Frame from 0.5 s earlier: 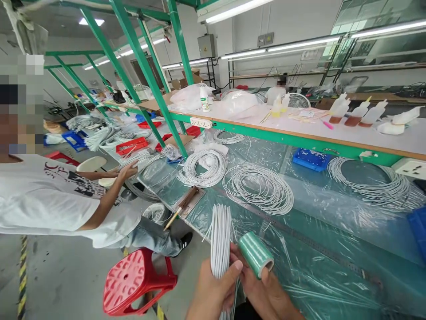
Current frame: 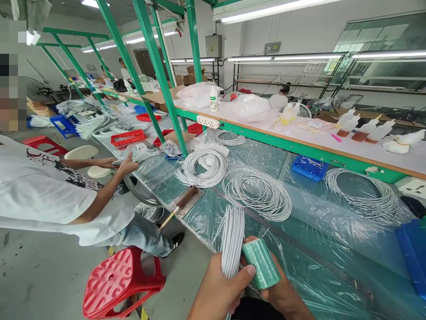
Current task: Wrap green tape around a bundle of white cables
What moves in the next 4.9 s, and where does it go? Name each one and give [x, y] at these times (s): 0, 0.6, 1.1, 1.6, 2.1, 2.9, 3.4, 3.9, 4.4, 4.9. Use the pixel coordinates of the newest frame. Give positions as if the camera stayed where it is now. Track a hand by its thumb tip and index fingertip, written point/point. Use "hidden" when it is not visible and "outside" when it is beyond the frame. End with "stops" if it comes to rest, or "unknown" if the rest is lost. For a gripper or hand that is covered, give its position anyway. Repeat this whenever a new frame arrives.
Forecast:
green tape roll: [261, 264] [249, 265] [248, 260] [247, 250] [240, 246] [240, 247] [241, 250] [242, 244] stops
coiled bundle of white cables: [232, 244] [226, 235] [224, 231] [224, 230] [219, 223] [222, 224] [223, 223] [225, 223] stops
left hand: [256, 262]/[248, 261] [238, 253]/[225, 252] [239, 251]/[227, 250] [240, 240]/[243, 236] [240, 236]/[236, 239] [240, 237]/[237, 238] [240, 237]/[237, 241] [243, 235]/[233, 241] [246, 239]/[234, 248] [245, 236]/[235, 243]
right hand: [269, 304]/[245, 242] [237, 294]/[240, 244] [242, 293]/[239, 241] [242, 273]/[234, 232] [245, 281]/[241, 230] [250, 276]/[249, 238] [257, 262]/[252, 236] [265, 238]/[253, 239] [258, 238]/[260, 248] [264, 236]/[252, 234]

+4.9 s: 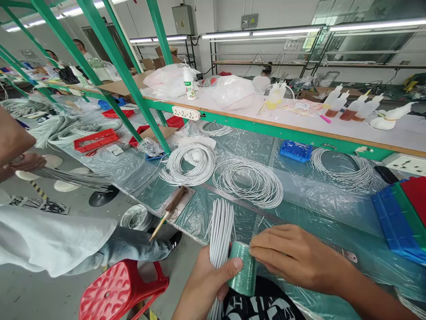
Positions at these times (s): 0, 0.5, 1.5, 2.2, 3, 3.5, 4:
green tape roll: [242, 268] [247, 270] [248, 275] [234, 263] [219, 254] [228, 263] [264, 244]
coiled bundle of white cables: [220, 236] [225, 237] [227, 239] [218, 243] [213, 225] [219, 222] [222, 235]
left hand: [242, 256]/[232, 257] [248, 259]/[231, 264] [245, 260]/[235, 250] [224, 244]/[221, 255] [212, 235]/[221, 247] [218, 237]/[226, 244] [219, 221]/[233, 237]
right hand: [265, 257]/[251, 253] [267, 266]/[259, 264] [269, 273]/[254, 262] [281, 276]/[268, 284] [268, 225]/[259, 215] [248, 253]/[228, 245] [276, 249]/[252, 225]

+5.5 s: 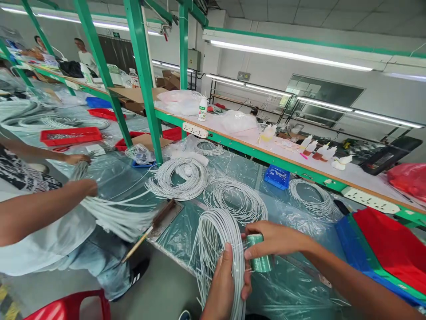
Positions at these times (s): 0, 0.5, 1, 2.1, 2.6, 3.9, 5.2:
green tape roll: [258, 252] [269, 240] [281, 227] hidden outside [319, 297] [316, 296]
coiled bundle of white cables: [221, 252] [255, 242] [299, 239] [310, 291] [306, 316] outside [298, 265]
left hand: [229, 240]/[248, 249] [263, 247]/[259, 269] [294, 227]/[271, 218] [320, 308]/[293, 294] outside outside [307, 268]/[295, 276]
right hand: [244, 258]/[240, 242] [254, 286]/[230, 246] [282, 231]/[277, 217] [311, 305]/[282, 283] outside [328, 299]/[306, 283] [329, 305]/[318, 275]

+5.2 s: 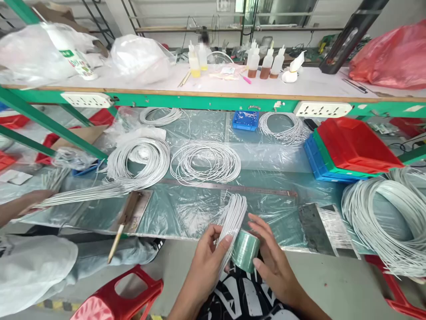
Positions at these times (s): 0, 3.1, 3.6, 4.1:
green tape roll: [245, 251] hidden [198, 212] [150, 184]
coiled bundle of white cables: [230, 228] [223, 262] [214, 261] [193, 224]
left hand: [233, 233]/[231, 237] [252, 277]/[246, 266] [240, 272]/[227, 262] [192, 234]/[195, 221]
right hand: [256, 254]/[251, 228] [231, 255]/[231, 249] [196, 218]/[200, 204] [137, 198]/[146, 180]

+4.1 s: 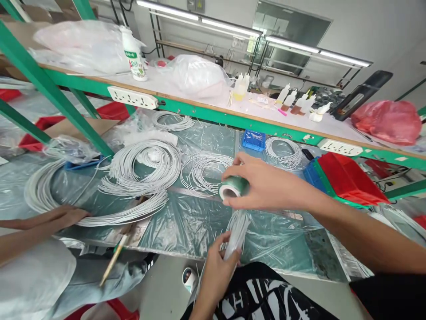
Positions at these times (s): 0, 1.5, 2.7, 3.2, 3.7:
green tape roll: [234, 188] [203, 201] hidden hidden [245, 244]
coiled bundle of white cables: [236, 236] [234, 233] [233, 239] [225, 241] [233, 229]
left hand: [241, 247]/[234, 233] [210, 223]/[191, 219] [220, 233]/[199, 223] [237, 240]/[234, 231] [239, 234]/[234, 228]
right hand: [226, 201]/[224, 184] [188, 212]/[203, 188] unknown

